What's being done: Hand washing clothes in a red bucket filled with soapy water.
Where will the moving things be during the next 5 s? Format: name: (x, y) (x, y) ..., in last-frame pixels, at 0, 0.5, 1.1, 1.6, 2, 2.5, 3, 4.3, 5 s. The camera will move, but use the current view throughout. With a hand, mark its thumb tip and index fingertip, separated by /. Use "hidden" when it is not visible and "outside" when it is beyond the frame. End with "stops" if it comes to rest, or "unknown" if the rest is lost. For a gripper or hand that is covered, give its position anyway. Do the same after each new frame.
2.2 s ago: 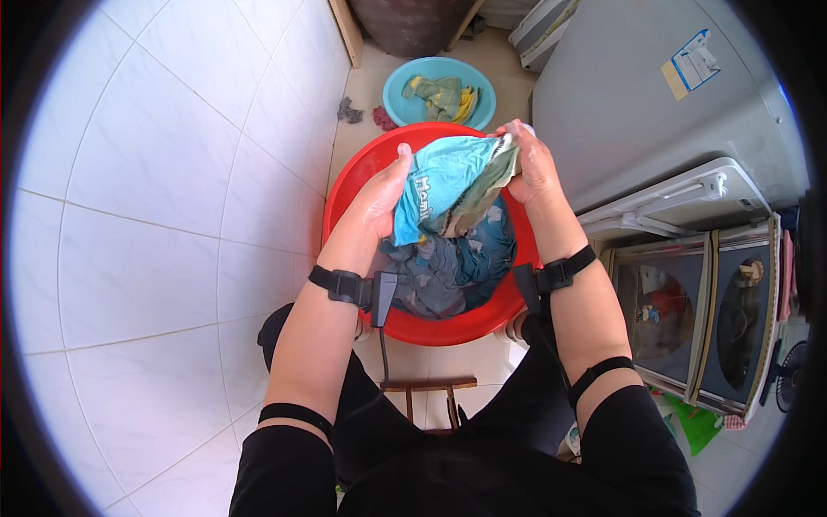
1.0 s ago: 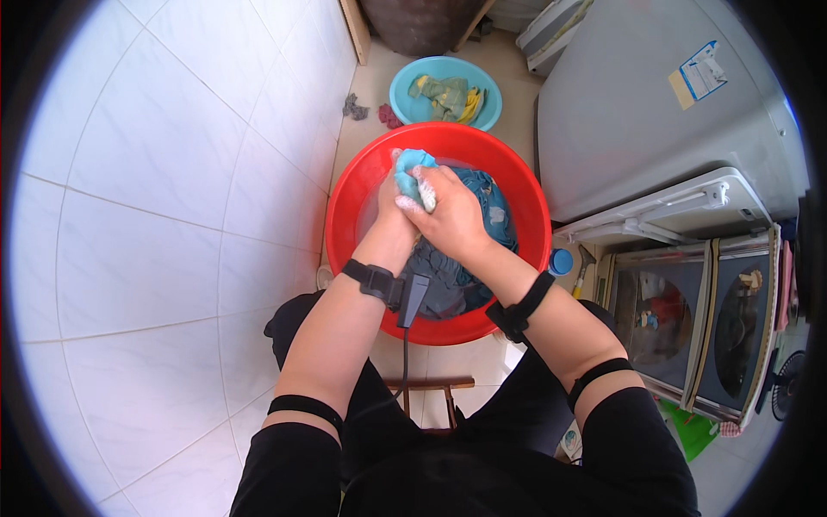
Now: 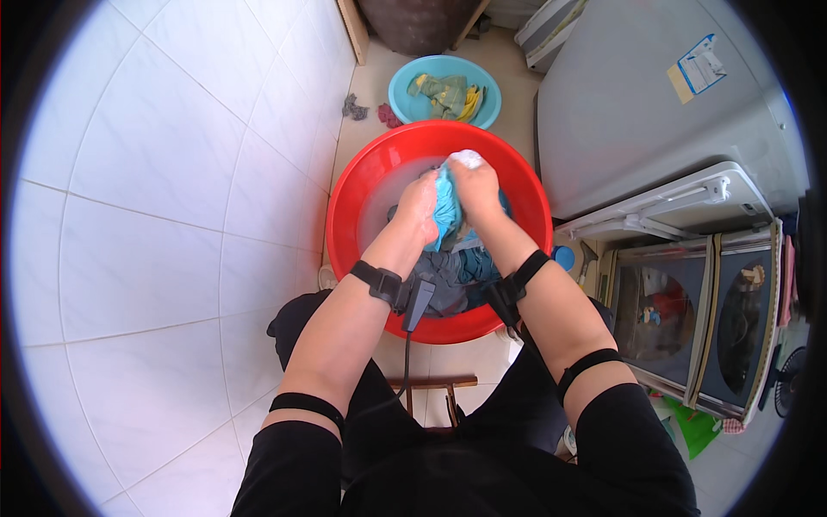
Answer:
turquoise and cream printed shirt: (448, 203) (437, 203) (444, 183) (423, 173) (410, 173) (440, 187) (424, 186) (402, 178) (448, 181)
left hand: (423, 165)/(441, 165) (398, 138)/(420, 146) (401, 139)/(421, 142) (395, 161)/(413, 164) (397, 169)/(413, 174) (400, 143)/(438, 157) (388, 136)/(415, 141) (390, 164)/(404, 170) (426, 158)/(436, 159)
right hand: (436, 161)/(441, 155) (435, 164)/(424, 156) (474, 128)/(467, 125) (399, 172)/(407, 172) (397, 178)/(405, 182) (468, 127)/(447, 133) (459, 189)/(444, 137) (395, 178)/(403, 176) (479, 115)/(459, 115)

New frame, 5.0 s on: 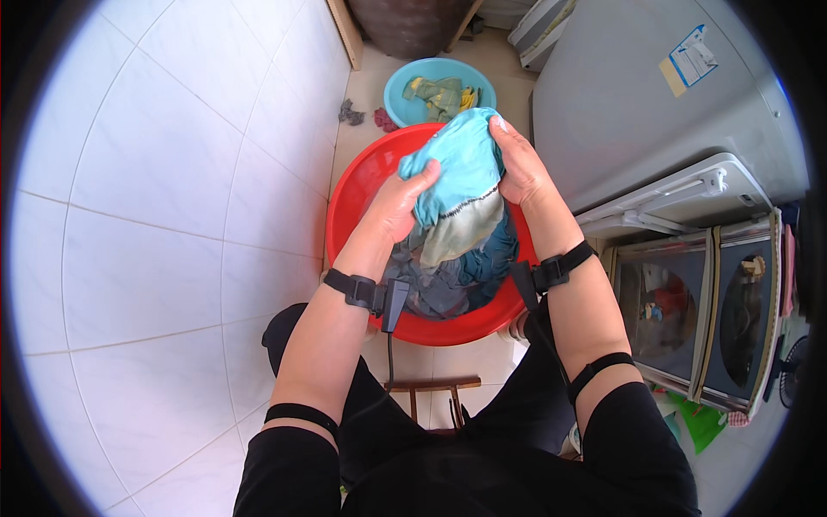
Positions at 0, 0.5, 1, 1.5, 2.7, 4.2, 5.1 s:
turquoise and cream printed shirt: (457, 181) (452, 210) (450, 198) (435, 188) (443, 194) (450, 244) (456, 234)
left hand: (437, 158)/(446, 160) (439, 167)/(452, 175) (440, 157)/(459, 170) (432, 145)/(446, 150) (423, 148)/(452, 152) (367, 211)/(364, 219) (410, 163)/(403, 159)
right hand: (488, 116)/(468, 117) (447, 158)/(453, 171) (481, 127)/(461, 138) (468, 195)/(447, 166) (462, 141)/(448, 152) (551, 225)/(555, 223) (568, 245)/(575, 238)

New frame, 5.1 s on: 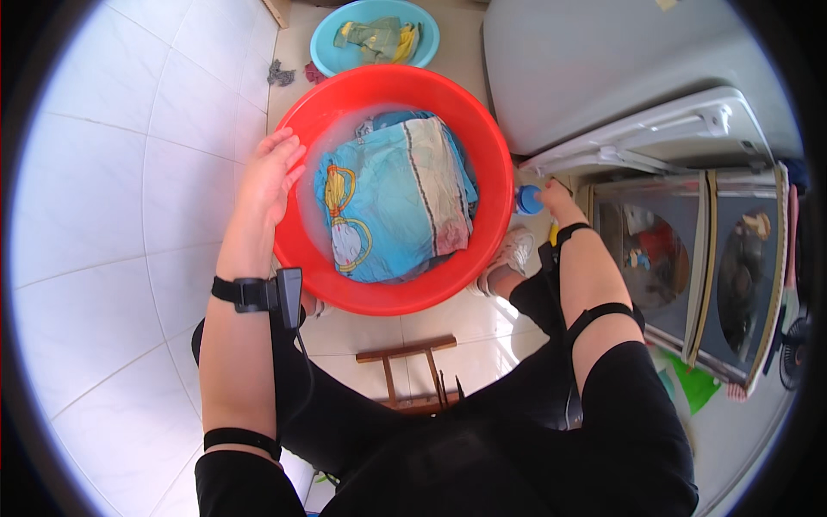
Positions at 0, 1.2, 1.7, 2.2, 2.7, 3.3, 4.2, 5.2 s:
blue jar lid: (530, 199) (516, 196) (514, 192) (517, 193) hidden hidden (541, 192) (541, 192)
left hand: (290, 133)/(287, 128) (327, 132)/(327, 129) (332, 126)/(333, 126) (345, 124)/(346, 121) (333, 124)/(334, 122) (330, 119)/(331, 120) (339, 122)/(340, 123) (337, 121)/(338, 120)
right hand: (534, 189)/(541, 180) (515, 206)/(519, 185) (512, 196)/(517, 181) (510, 197)/(521, 182) (507, 193)/(512, 179) (507, 193)/(513, 181) (521, 191)/(518, 191) (502, 195)/(501, 198)

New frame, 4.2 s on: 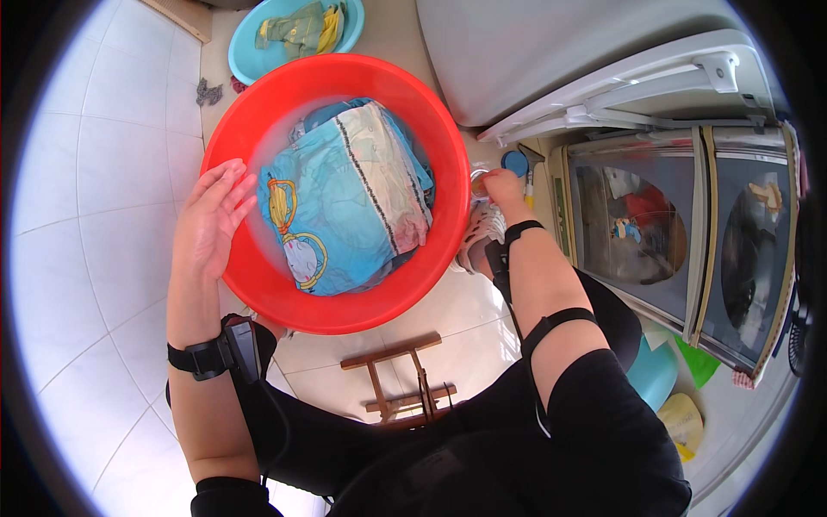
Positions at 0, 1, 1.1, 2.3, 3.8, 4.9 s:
small cream plastic spoon: hidden hidden hidden (498, 205) (335, 222) (344, 135)
left hand: (224, 166)/(234, 160) (222, 165)/(231, 157) (223, 166)/(232, 158) (173, 205)/(188, 186) (104, 256)/(114, 238) (111, 230)/(121, 215)
right hand: (488, 175)/(486, 175) (465, 183)/(465, 186) (465, 183)/(465, 186) (504, 195)/(499, 203) (353, 223)/(351, 218) (355, 140)/(357, 137)

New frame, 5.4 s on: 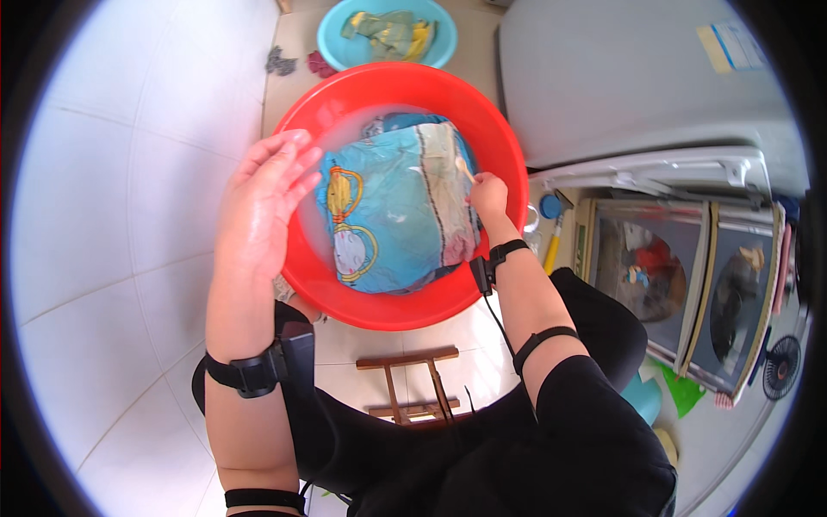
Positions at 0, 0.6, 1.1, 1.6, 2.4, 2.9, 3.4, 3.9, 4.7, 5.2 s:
blue jar lid: (552, 206) (552, 206) (552, 206) (544, 196) (532, 216) (531, 212) (529, 212) (532, 213) (581, 211) (561, 212)
clear detergent jar: (530, 218) (530, 218) (530, 218) (530, 218) (530, 218) (530, 218) (528, 221) (526, 223) (570, 208) (551, 213)
small cream plastic spoon: (464, 168) (534, 227) hidden hidden hidden hidden hidden hidden hidden hidden
left hand: (284, 142)/(294, 132) (353, 136)/(356, 126) (389, 128)/(390, 122) (382, 128)/(382, 126) (385, 137)/(384, 131) (377, 136)/(380, 131) (381, 137)/(383, 129) (385, 133)/(386, 130) (373, 132)/(377, 129) (330, 220)/(327, 217)
right hand: (477, 182)/(475, 180) (541, 229)/(538, 231) (552, 199)/(554, 202) (541, 201)/(555, 185) (530, 229)/(539, 202) (526, 216)/(538, 207) (530, 215)/(541, 205) (528, 216)/(537, 204) (569, 195)/(572, 206) (475, 202)/(479, 204)

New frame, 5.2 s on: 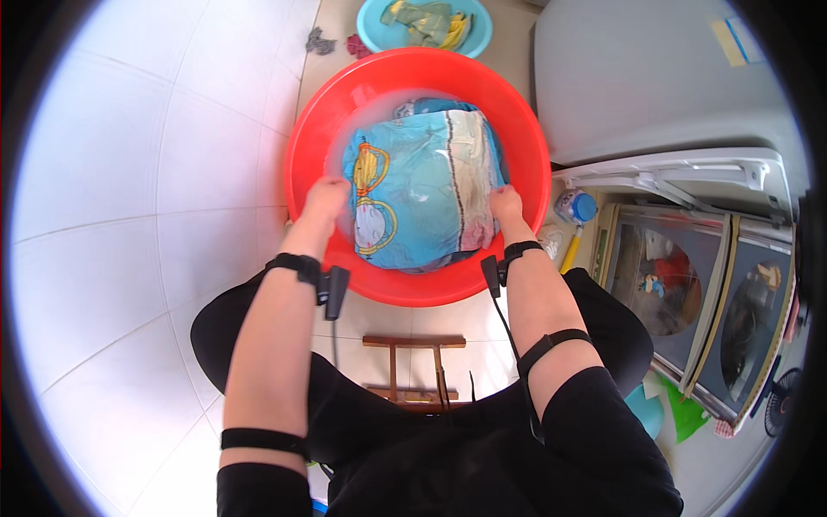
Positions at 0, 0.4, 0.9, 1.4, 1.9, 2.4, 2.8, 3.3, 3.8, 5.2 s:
turquoise and cream printed shirt: (420, 189) (418, 186) (418, 187) (426, 165) (417, 150) (405, 115) (414, 130) (439, 117) (451, 123) (424, 139)
left hand: (347, 181)/(346, 179) (368, 199)/(357, 202) (357, 185)/(370, 183) (346, 138)/(369, 136) (326, 83)/(407, 77) (372, 89)/(421, 94) (383, 96)/(422, 103) (437, 109)/(455, 114) (434, 111)/(458, 115) (360, 53)/(403, 63)
right hand: (494, 186)/(498, 189) (478, 194)/(495, 199) (467, 175)/(461, 180) (515, 130)/(495, 124) (415, 152)/(388, 112) (394, 116)/(388, 114) (412, 120)/(398, 141) (456, 101)/(435, 121) (462, 105)/(435, 127) (481, 139)/(472, 120)

